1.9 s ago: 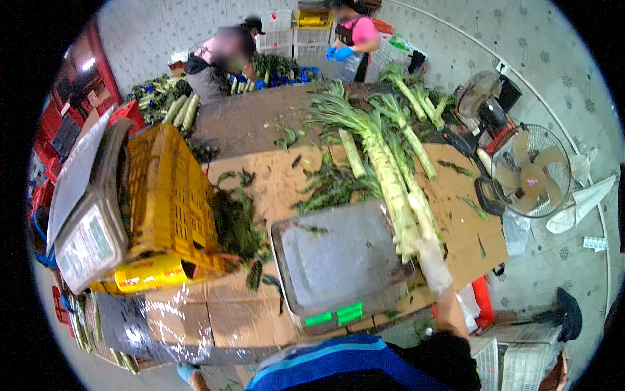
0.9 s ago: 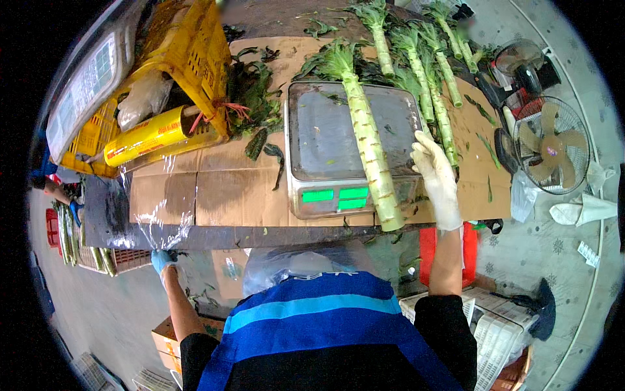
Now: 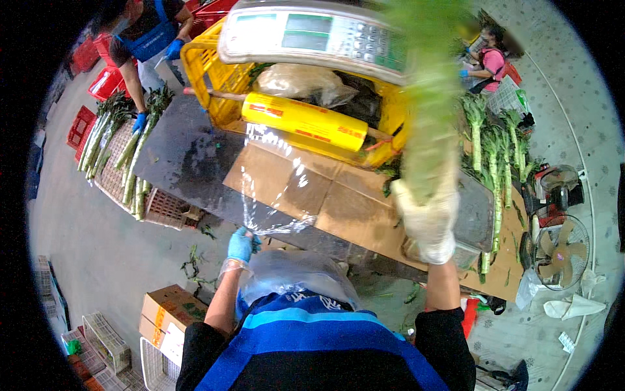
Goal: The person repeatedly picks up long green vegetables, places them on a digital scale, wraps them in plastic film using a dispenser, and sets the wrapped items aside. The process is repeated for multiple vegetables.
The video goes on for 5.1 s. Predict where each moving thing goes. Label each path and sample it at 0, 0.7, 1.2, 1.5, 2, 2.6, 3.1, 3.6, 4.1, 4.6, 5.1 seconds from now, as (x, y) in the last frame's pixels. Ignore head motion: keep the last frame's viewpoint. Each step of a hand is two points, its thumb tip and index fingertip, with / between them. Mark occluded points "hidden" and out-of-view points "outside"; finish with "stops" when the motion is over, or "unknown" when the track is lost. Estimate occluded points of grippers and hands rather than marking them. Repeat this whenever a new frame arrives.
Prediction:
long green celtuce stalk: (432, 127) (293, 189) (300, 211) (298, 179) (305, 186) (313, 188) (262, 254) (248, 193) (266, 178) (209, 161) (142, 213)
left hand: (250, 231)/(254, 235) (283, 197)/(279, 177) (285, 218)/(276, 197) (274, 187)/(269, 164) (291, 206)/(283, 183) (297, 182)/(296, 176) (296, 180)/(294, 177) (245, 220)/(259, 219) (260, 177)/(260, 150) (212, 198)/(224, 172) (190, 255)/(192, 257)
right hand: (403, 183)/(438, 143) (334, 206)/(329, 182) (300, 218)/(297, 203) (311, 168)/(311, 173) (300, 162)/(309, 172) (295, 210)/(305, 189) (253, 265)/(261, 252) (269, 223)/(276, 218) (276, 210)/(289, 160) (273, 222)/(286, 200) (256, 235)/(253, 232)

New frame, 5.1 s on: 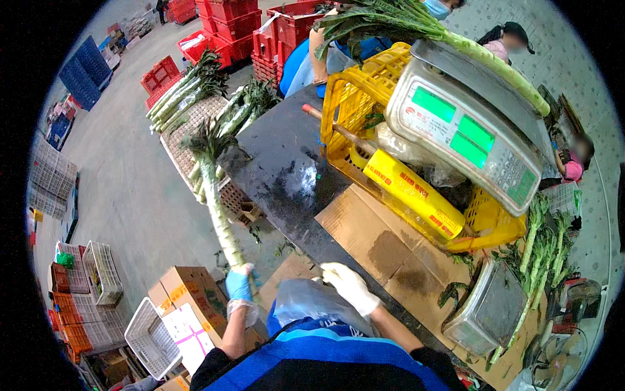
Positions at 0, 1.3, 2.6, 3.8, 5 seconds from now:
long green celtuce stalk: (217, 205) (244, 128) hidden hidden hidden
long green celtuce stalk: (529, 239) (529, 239) (529, 239) (533, 239) (569, 281)
yellow roll of plastic film: (414, 194) (412, 191) (376, 175) hidden (342, 160)
left hand: (249, 263)/(249, 264) (390, 204)/(389, 213) (309, 251)/(311, 254) (281, 217)/(282, 222) (282, 236)/(278, 238)
right hand: (327, 274)/(324, 269) (348, 268)/(340, 274) (510, 328)/(505, 321) (513, 259)/(516, 260) (539, 317)/(551, 300)

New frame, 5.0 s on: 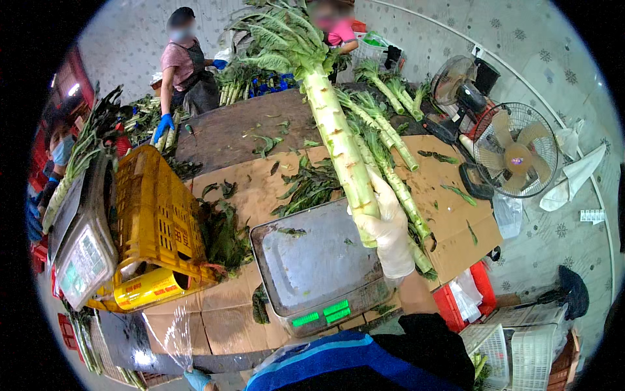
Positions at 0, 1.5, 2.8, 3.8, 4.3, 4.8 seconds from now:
long green celtuce stalk: (335, 132) (185, 336) (187, 352) (182, 335) outside (175, 382)
yellow roll of plastic film: (149, 287) (141, 299) (139, 296) (142, 289) stops
left hand: (184, 365)/(188, 367) (199, 368)/(202, 366) (198, 355)/(186, 341) (186, 321)/(186, 318) (190, 323)/(189, 321) outside/(194, 389)
right hand: (361, 219)/(363, 171) (250, 315)/(222, 306) (192, 336)/(197, 336) (193, 345)/(194, 323) outside/(215, 384) (194, 389)/(200, 372)

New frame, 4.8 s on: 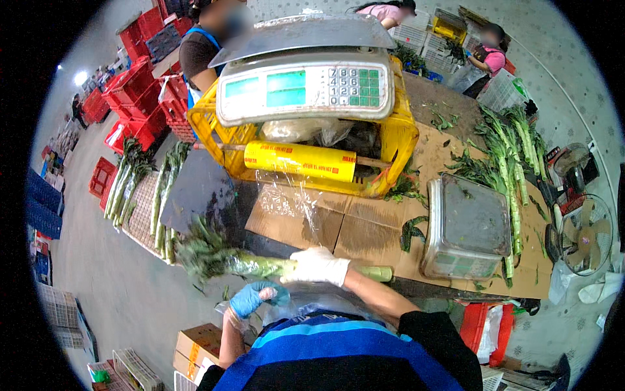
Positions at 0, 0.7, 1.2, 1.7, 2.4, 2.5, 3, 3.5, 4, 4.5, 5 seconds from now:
long green celtuce stalk: (278, 267) (271, 249) (261, 247) (188, 213) (181, 193) (189, 179) (197, 201) stops
yellow roll of plastic film: (300, 161) (300, 161) (300, 161) (300, 161) (300, 161) (300, 161) (300, 161) (296, 163) (297, 164) (259, 162) (263, 164)
left hand: (266, 289)/(275, 286) (258, 257)/(252, 226) (238, 244)/(251, 240) (250, 259)/(256, 241) (199, 238)/(186, 233) (197, 227)/(184, 209) (280, 182)/(276, 170) (283, 234)/(290, 239) (269, 262)/(272, 274) (240, 245)/(243, 254) (253, 259)/(248, 256)
right hand: (280, 286)/(292, 271) (343, 213)/(339, 205) (339, 258)/(341, 228) (254, 277)/(252, 251) (288, 261)/(285, 270) (289, 260)/(286, 269) (287, 258)/(284, 266) (290, 259)/(286, 264) (320, 273)/(313, 275) (492, 245)/(484, 240) (491, 209)/(494, 213)

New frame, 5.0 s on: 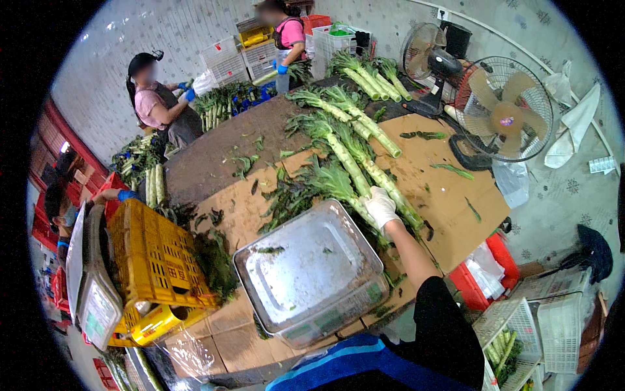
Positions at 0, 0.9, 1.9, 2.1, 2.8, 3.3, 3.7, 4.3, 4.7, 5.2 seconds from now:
long green celtuce stalk: (347, 161) (355, 171) (313, 282) (313, 282) (293, 245) (245, 264) (184, 266) (87, 291) (67, 279) (67, 281)
left hand: (212, 380)/(208, 380) (209, 375)/(212, 378) (205, 375)/(209, 378) (205, 374)/(210, 379) (209, 372)/(213, 375) (211, 373)/(215, 377) (215, 373)/(220, 377) (219, 370)/(224, 374) (220, 369)/(226, 374) (218, 373)/(222, 377)
right hand: (363, 198)/(372, 196) (390, 212)/(377, 215) (388, 305)/(396, 275) (369, 318)/(386, 278) (351, 318)/(300, 305) (312, 331)/(249, 325) (267, 338)/(220, 346) (116, 326)/(113, 339) (65, 286)/(72, 299) (141, 384)/outside

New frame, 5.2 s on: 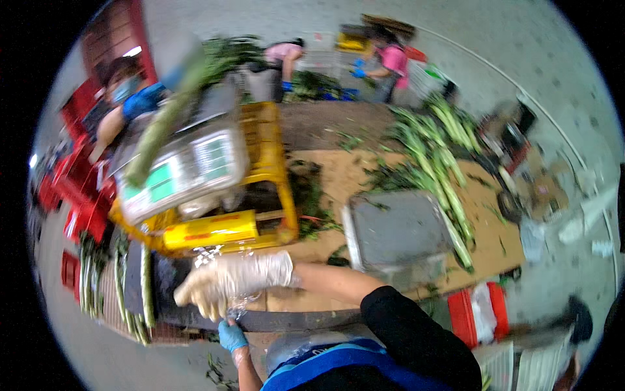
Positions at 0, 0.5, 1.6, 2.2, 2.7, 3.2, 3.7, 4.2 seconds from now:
long green celtuce stalk: (449, 194) (449, 194) (459, 201) (442, 209) (409, 236) (414, 228) (413, 218) (424, 179)
yellow roll of plastic film: (210, 230) (189, 236) (176, 243) (181, 236) (188, 230) (193, 225) (197, 226) (213, 225)
left hand: (229, 318)/(229, 323) (211, 315)/(209, 321) (205, 321)/(207, 323) (208, 313)/(210, 324) (212, 314)/(211, 323) (217, 313)/(216, 318) (220, 312)/(216, 319) (237, 316)/(234, 320)
right hand: (191, 280)/(183, 304) (437, 239)/(411, 239) (474, 223)/(462, 220) (473, 274)/(458, 263) (471, 270)/(434, 284) (510, 254)/(519, 246) (441, 268)/(447, 240) (389, 262)/(402, 238)

